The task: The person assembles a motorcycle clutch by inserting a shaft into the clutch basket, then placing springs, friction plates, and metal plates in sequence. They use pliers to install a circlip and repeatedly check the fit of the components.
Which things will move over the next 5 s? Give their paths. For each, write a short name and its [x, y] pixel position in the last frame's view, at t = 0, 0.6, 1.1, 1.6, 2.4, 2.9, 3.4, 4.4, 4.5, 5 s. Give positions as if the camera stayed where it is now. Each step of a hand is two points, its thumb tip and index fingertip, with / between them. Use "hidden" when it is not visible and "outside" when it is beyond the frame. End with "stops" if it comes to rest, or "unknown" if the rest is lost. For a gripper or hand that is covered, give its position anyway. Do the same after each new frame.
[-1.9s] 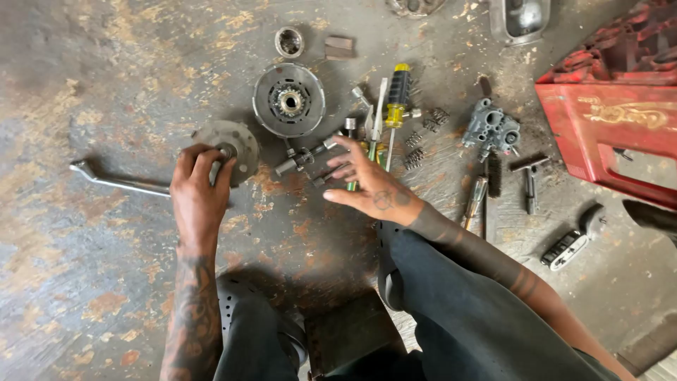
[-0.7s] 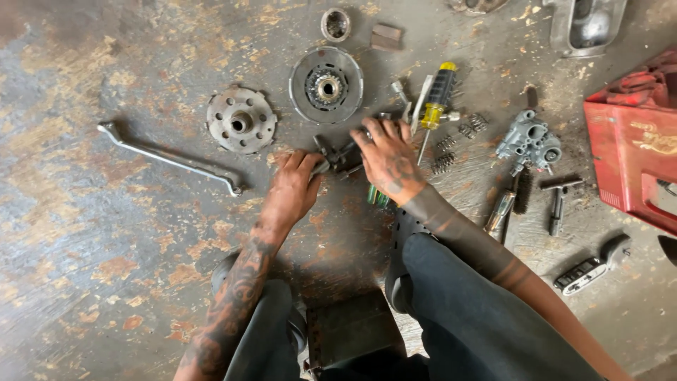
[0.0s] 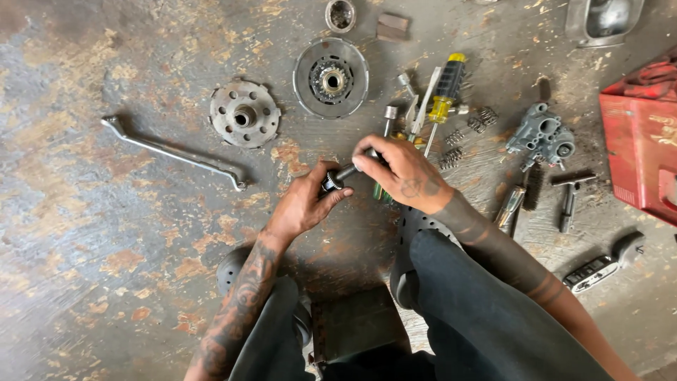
round metal clutch basket with gear: [331, 78] [331, 78] [331, 78] [331, 78] [331, 78] [331, 78] [342, 99] hidden hidden hidden
threaded steel shaft with side bolt: [340, 177] [314, 186] [321, 178] [320, 189] [320, 177] [322, 170] [295, 181] hidden hidden hidden
cylindrical steel sleeve nut: [371, 157] [343, 173] [352, 161] [361, 168] [412, 98] hidden hidden hidden hidden hidden
flat steel washer: hidden hidden hidden [330, 182] [325, 172] [329, 169] [297, 77] stops
left hand: [348, 195]/[342, 169] [317, 202]/[308, 187] [324, 196]/[317, 178] [319, 201]/[328, 181] [315, 191]/[316, 167] [308, 178]/[306, 184] [300, 195]/[298, 180] unknown
right hand: [360, 162]/[359, 158] [349, 160]/[346, 146] [353, 166]/[341, 162] [351, 179]/[342, 160] [405, 103]/[404, 92] [355, 104]/[357, 56] [354, 99]/[359, 77] unknown

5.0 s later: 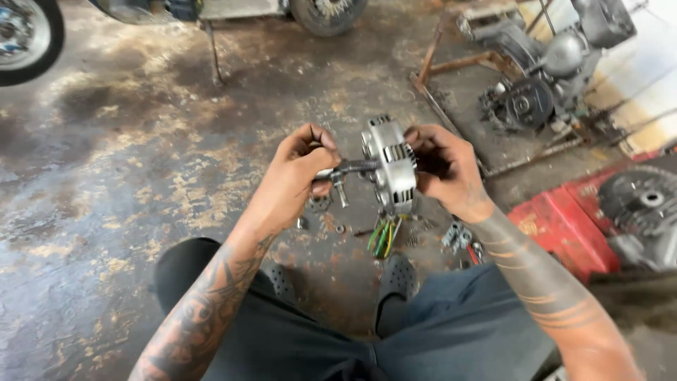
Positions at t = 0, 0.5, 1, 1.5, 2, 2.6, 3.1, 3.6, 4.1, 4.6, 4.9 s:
round metal clutch basket with gear: [389, 165] [352, 138] [348, 132] [362, 103] [370, 94] [401, 110] [351, 156] [353, 141] stops
threaded steel shaft with side bolt: [347, 169] [317, 128] [324, 118] [329, 110] [333, 103] [321, 194] [320, 185] [332, 164] stops
yellow and black screwdriver: [395, 201] [395, 201] [395, 201] [395, 201] [395, 201] [395, 201] [395, 201] [395, 201] [403, 176] [370, 142] [365, 143]
left hand: [339, 158]/[338, 147] [334, 171]/[337, 158] [321, 176]/[338, 168] [329, 161]/[341, 170] [313, 164]/[320, 158] [311, 212]/[312, 212] [315, 217]/[312, 212] [326, 207]/[320, 192] [349, 156]/[352, 148] [361, 154]/[376, 138] [370, 165]/[377, 146]
right hand: [412, 174]/[406, 142] [377, 177]/[386, 145] [357, 168]/[357, 147] [356, 165]/[355, 151] [389, 145]/[400, 124] [436, 130]/[433, 127] [357, 190]/[361, 178] [363, 158]/[364, 160] [401, 194]/[410, 186] [365, 168]/[381, 152] [364, 174]/[379, 160]

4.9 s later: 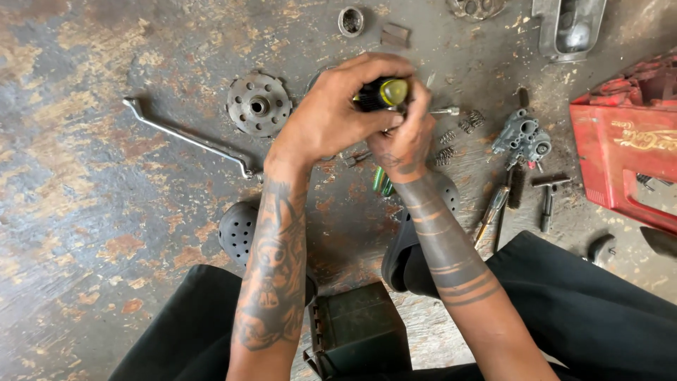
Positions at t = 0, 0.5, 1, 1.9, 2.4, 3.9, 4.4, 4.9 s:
round metal clutch basket with gear: [320, 83] [320, 83] [320, 83] [320, 83] [320, 83] [320, 83] [338, 104] [380, 98]
yellow and black screwdriver: [381, 95] [384, 133] [379, 139] [370, 132] [369, 135] [306, 68] [238, 53] [242, 61]
green and yellow pliers: [382, 180] [382, 180] [412, 144] [525, 97] [417, 156] [459, 94] [433, 88] [433, 88]
left hand: [391, 124]/[411, 72] [385, 143]/[397, 110] [380, 143]/[387, 118] [374, 146]/[378, 106] [372, 145]/[376, 110] [322, 67]/[292, 31] [228, 52]/[210, 54] [291, 63]/[289, 43]
right hand: [371, 108]/[406, 76] [370, 122]/[393, 109] [413, 174]/[424, 161] [476, 143]/[511, 92] [425, 184]/[417, 142] [451, 128]/[472, 77] [317, 135]/[345, 59] [378, 116]/[390, 54]

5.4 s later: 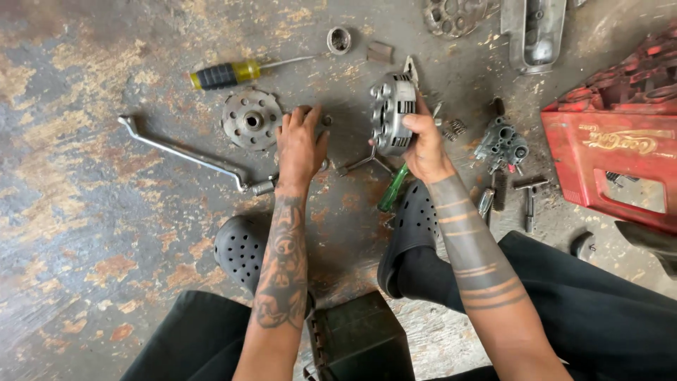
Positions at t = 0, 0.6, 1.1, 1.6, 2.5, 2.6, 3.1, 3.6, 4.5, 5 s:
round metal clutch basket with gear: [394, 113] [395, 139] [411, 156] hidden outside outside outside outside [91, 215] [132, 196]
threaded steel shaft with side bolt: [266, 186] [266, 186] [271, 175] hidden hidden hidden hidden hidden outside [87, 185]
small metal ring: [327, 121] [336, 143] [324, 97] stops
left hand: [328, 136]/[320, 109] [327, 148]/[332, 139] [272, 161]/[272, 146] [150, 230]/[192, 105] [294, 345]/[363, 271] [382, 324]/[365, 273] outside [345, 363]/[340, 273] outside/[19, 131] outside/[105, 130]
right hand: [407, 119]/[394, 84] [441, 127]/[381, 97] [468, 134]/[402, 101] unknown

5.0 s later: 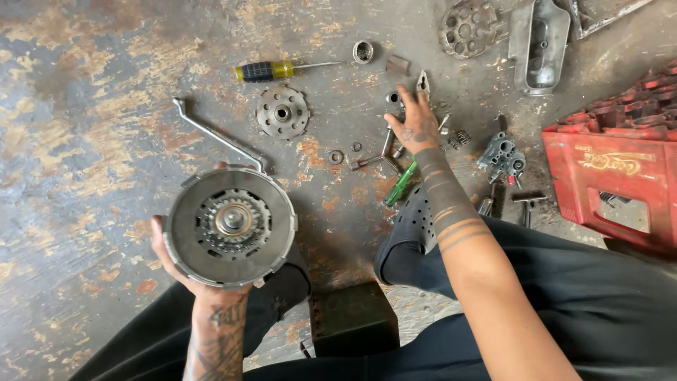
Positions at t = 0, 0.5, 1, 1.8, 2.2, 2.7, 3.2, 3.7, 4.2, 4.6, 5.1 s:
round metal clutch basket with gear: [231, 225] [354, 225] [381, 318] [378, 327] [377, 327] [376, 324] [373, 322] [404, 348] [419, 357] [394, 331] [385, 328]
threaded steel shaft with side bolt: [233, 219] [375, 212] [393, 306] hidden hidden hidden hidden [417, 328] hidden hidden hidden
cylindrical steel sleeve nut: [394, 98] [391, 88] [428, 288] [425, 302] [415, 295] [401, 254] [380, 241] [441, 234] [472, 300] [455, 286] [433, 279]
left hand: [159, 207]/[217, 175] [288, 203]/[344, 180] [314, 293]/[372, 270] [314, 298]/[377, 282] [309, 299]/[371, 283] [301, 292]/[371, 271] [293, 274]/[368, 261] [302, 304]/[387, 291] [343, 338]/[412, 278] [324, 303]/[388, 273] [322, 307]/[379, 280]
right hand: [387, 117]/[398, 87] [409, 146]/[378, 103] outside outside outside outside outside/[513, 341] outside/[553, 346] outside outside [434, 369]/[430, 326]

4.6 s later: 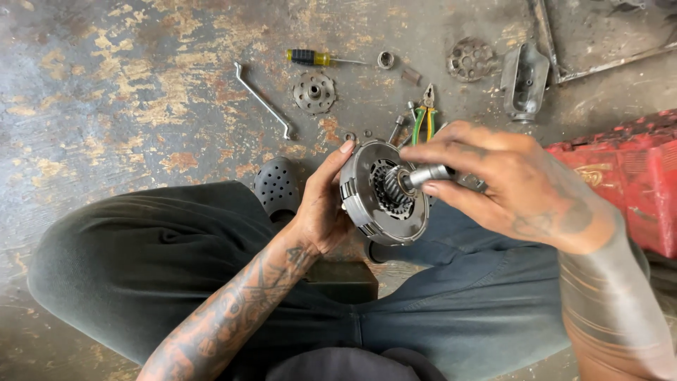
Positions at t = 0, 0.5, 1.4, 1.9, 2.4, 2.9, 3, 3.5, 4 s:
round metal clutch basket with gear: [385, 194] [378, 197] [367, 191] [371, 196] [369, 197] [366, 199] [368, 196] [370, 194] [373, 193]
cylindrical steel sleeve nut: [431, 176] [419, 188] [411, 179] [406, 190] [408, 192] [400, 190] [415, 186] [407, 187] [414, 183]
left hand: [344, 147]/[385, 159] [340, 155]/[378, 169] [329, 153]/[362, 162] [340, 149]/[364, 168] [330, 158]/[367, 171] [327, 156]/[364, 166] [329, 155]/[364, 164] [330, 152]/[366, 163] [334, 151]/[363, 160]
right hand: [435, 193]/[407, 156] [414, 166]/[414, 142] [411, 189]/[408, 105] [403, 167]/[398, 145] [410, 186]/[398, 121] [398, 194]/[395, 131] [410, 202]/[401, 114] [403, 192]/[397, 126] [414, 198]/[391, 132]

